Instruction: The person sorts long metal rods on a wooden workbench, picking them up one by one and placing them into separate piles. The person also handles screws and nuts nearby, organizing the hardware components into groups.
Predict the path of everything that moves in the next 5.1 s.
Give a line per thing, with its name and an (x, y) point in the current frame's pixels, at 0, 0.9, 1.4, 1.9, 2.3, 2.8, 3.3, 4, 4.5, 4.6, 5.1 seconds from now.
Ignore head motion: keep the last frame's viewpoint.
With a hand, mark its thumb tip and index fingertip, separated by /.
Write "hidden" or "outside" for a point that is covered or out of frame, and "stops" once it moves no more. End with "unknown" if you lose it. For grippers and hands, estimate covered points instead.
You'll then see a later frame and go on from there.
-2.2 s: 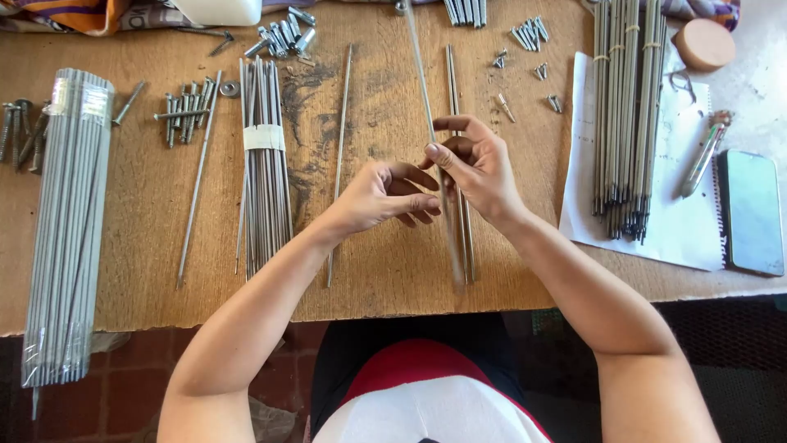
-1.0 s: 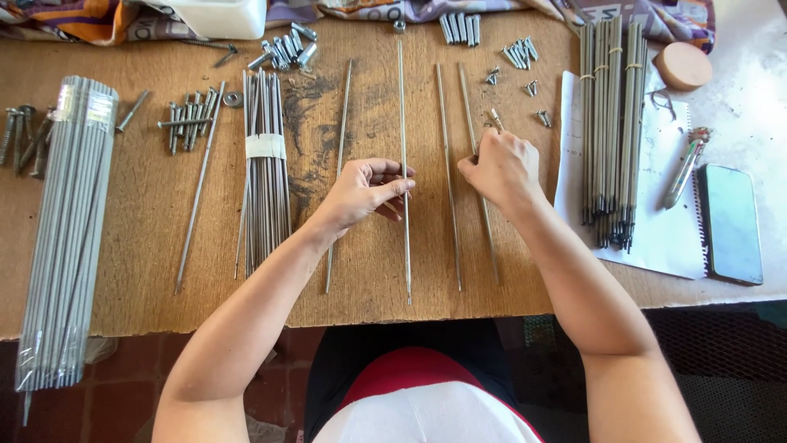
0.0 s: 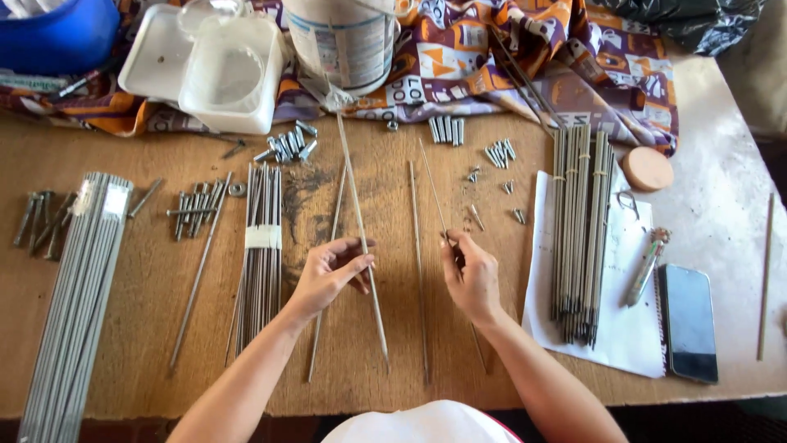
long metal rod: (364, 244) (357, 234) (346, 242) (354, 251) (357, 254) (357, 254) (381, 276) (415, 249) (401, 252) (401, 252) hidden
long metal rod: (451, 253) (452, 238) (544, 232) (424, 258) (423, 266) (397, 253) (396, 251) (396, 251) hidden hidden hidden
long metal rod: (330, 252) (330, 252) (330, 252) (330, 252) (330, 252) (330, 252) (330, 252) (330, 252) (330, 252) (318, 266) (337, 269)
left hand: (371, 261)/(375, 246) (360, 261)/(366, 248) (351, 251)/(355, 240) (361, 256)/(364, 244) (364, 262)/(368, 251) (365, 263)/(368, 252) (392, 302)/(386, 282) (322, 255)/(314, 262) (326, 269)/(314, 270) (322, 275)/(314, 273) (345, 265)/(338, 266)
right hand: (445, 243)/(442, 238) (447, 235)/(438, 228) (551, 228)/(554, 222) (424, 246)/(422, 236) (412, 266)/(419, 256) (389, 252)/(391, 247) (380, 267)/(381, 266) (408, 239)/(411, 223) (397, 241)/(400, 225) (398, 241)/(401, 224) (390, 256)/(382, 238)

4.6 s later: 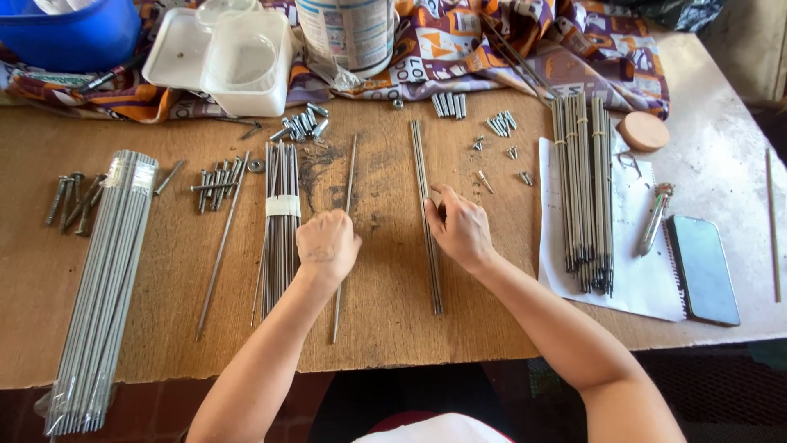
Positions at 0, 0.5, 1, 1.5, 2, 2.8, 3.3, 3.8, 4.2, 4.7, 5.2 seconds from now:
long metal rod: (346, 234) (365, 235) (449, 201) (446, 209) (437, 221) (429, 218) hidden hidden hidden hidden hidden
long metal rod: (263, 242) (263, 242) (263, 242) (263, 242) (278, 234) (299, 223) (287, 225) (280, 229) (282, 231) (285, 232) (276, 227)
strip of masking tape: (283, 207) (283, 207) (283, 207) (283, 207) (283, 207) (283, 207) (283, 206) (288, 205) (284, 206) (286, 203) (248, 193)
left hand: (351, 240)/(343, 238) (375, 227)/(367, 229) (393, 228)/(397, 232) (358, 209)/(356, 210) (304, 224)/(261, 229) (281, 208)/(271, 199) (296, 217)/(276, 228) (282, 213)/(276, 202) (283, 203)/(278, 198) (284, 203)/(281, 202) (250, 191)/(247, 191)
right hand: (427, 203)/(429, 188) (421, 215)/(414, 196) (455, 199)/(447, 187) (437, 208)/(451, 220) (429, 212)/(444, 223) (423, 214)/(435, 209) (423, 209)/(433, 205) (350, 220)/(348, 210) (288, 205)/(287, 201) (288, 200)/(292, 199) (295, 194)/(301, 192)

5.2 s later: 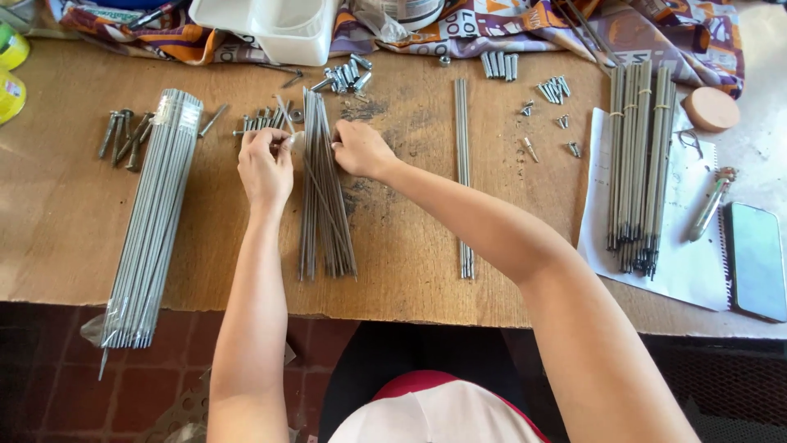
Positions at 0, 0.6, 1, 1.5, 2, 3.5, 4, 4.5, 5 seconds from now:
long metal rod: (312, 180) (302, 187) (292, 185) (384, 177) (472, 171) (471, 179) hidden hidden hidden
shorter metal rod: hidden hidden hidden hidden hidden hidden (345, 131) (425, 203) (481, 170)
strip of masking tape: (288, 141) (282, 153) (279, 160) stops
left hand: (289, 141)/(286, 140) (305, 155)/(290, 163) (295, 172)/(288, 176) (384, 156)/(384, 161) (373, 146)/(370, 151) (336, 151)/(322, 155) (354, 127)/(355, 139) (424, 176)/(420, 187) (334, 141)/(323, 143)
right hand: (333, 149)/(338, 147) (392, 169)/(392, 156) (445, 186)/(445, 172) (443, 199)/(439, 192) (468, 171)/(468, 166) (476, 169)/(475, 154) (459, 172)/(459, 168) (433, 204)/(421, 218) (472, 170)/(475, 153)

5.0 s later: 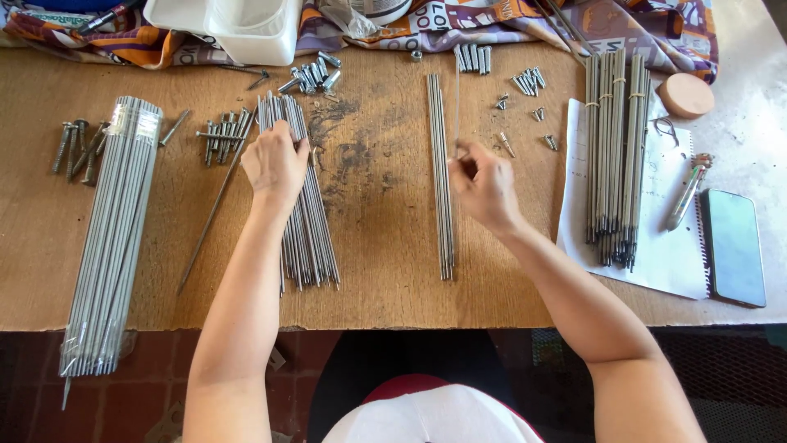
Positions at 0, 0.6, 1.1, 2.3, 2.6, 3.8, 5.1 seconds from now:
shorter metal rod: (457, 166) (450, 183) (452, 183) (453, 180) (456, 181) (490, 186) (444, 196)
long metal rod: hidden hidden (308, 196) (327, 191) (338, 191) (355, 207) (374, 205)
left hand: (306, 142)/(294, 145) (309, 149)/(298, 151) (311, 161)/(296, 157) (325, 147)/(323, 137) (329, 142)/(327, 135) (357, 164)/(355, 155) (367, 162)/(367, 153)
right hand: (448, 166)/(450, 149) (445, 178)/(446, 164) (445, 179)/(449, 163) (452, 172)/(451, 158) (449, 179)/(455, 163) (482, 185)/(492, 170) (434, 170)/(425, 153)

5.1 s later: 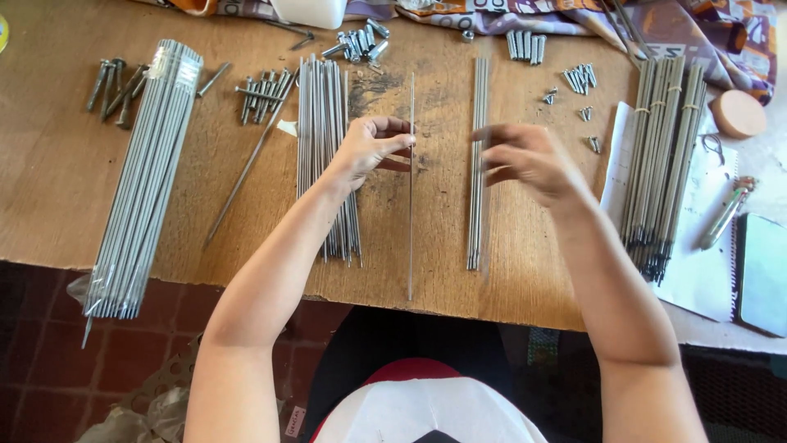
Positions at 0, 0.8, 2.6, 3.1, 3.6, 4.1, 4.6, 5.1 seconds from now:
shorter metal rod: (487, 185) (411, 181) (414, 169) stops
long metal rod: (411, 185) (414, 181) (415, 166) (411, 173) stops
long metal rod: (251, 159) (251, 159) (251, 159) (251, 159) (251, 159) (251, 159) (249, 158) (356, 193)
left hand: (410, 139)/(410, 131) (415, 137)/(409, 127) (420, 382)/(413, 378) unknown
right hand: (482, 156)/(473, 138) (406, 178)/(412, 164) (410, 159)/(420, 147) (414, 165)/(421, 146) (420, 164)/(418, 155) (406, 164)/(411, 153) (414, 163)/(415, 149) (402, 179)/(388, 167)

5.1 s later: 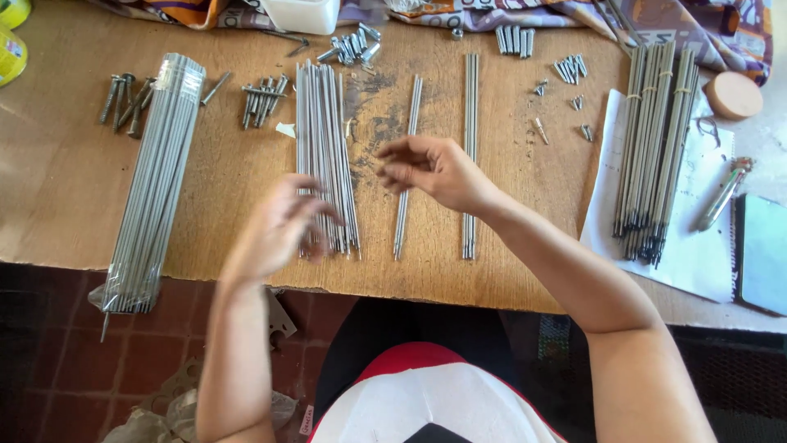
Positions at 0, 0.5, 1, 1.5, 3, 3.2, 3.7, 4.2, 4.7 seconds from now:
long metal rod: (350, 185) (443, 109) (427, 166) (413, 167) stops
long metal rod: hidden hidden hidden hidden hidden (323, 160) (350, 179) (465, 126) (435, 153)
left hand: (319, 200)/(324, 187) (376, 174)/(390, 177) (378, 193)/(382, 172) (383, 195)/(391, 168) (330, 183)/(322, 198) (333, 188)/(323, 202) (351, 185)/(351, 195) (443, 159)/(441, 166) (392, 152)/(394, 140)
right hand: (392, 169)/(379, 158) (454, 97)/(450, 91) (420, 166)/(423, 150) (458, 138)/(463, 125) (493, 159)/(500, 138) (492, 159)/(500, 138) (484, 151)/(488, 136) (456, 135)/(447, 125) (425, 178)/(434, 165)

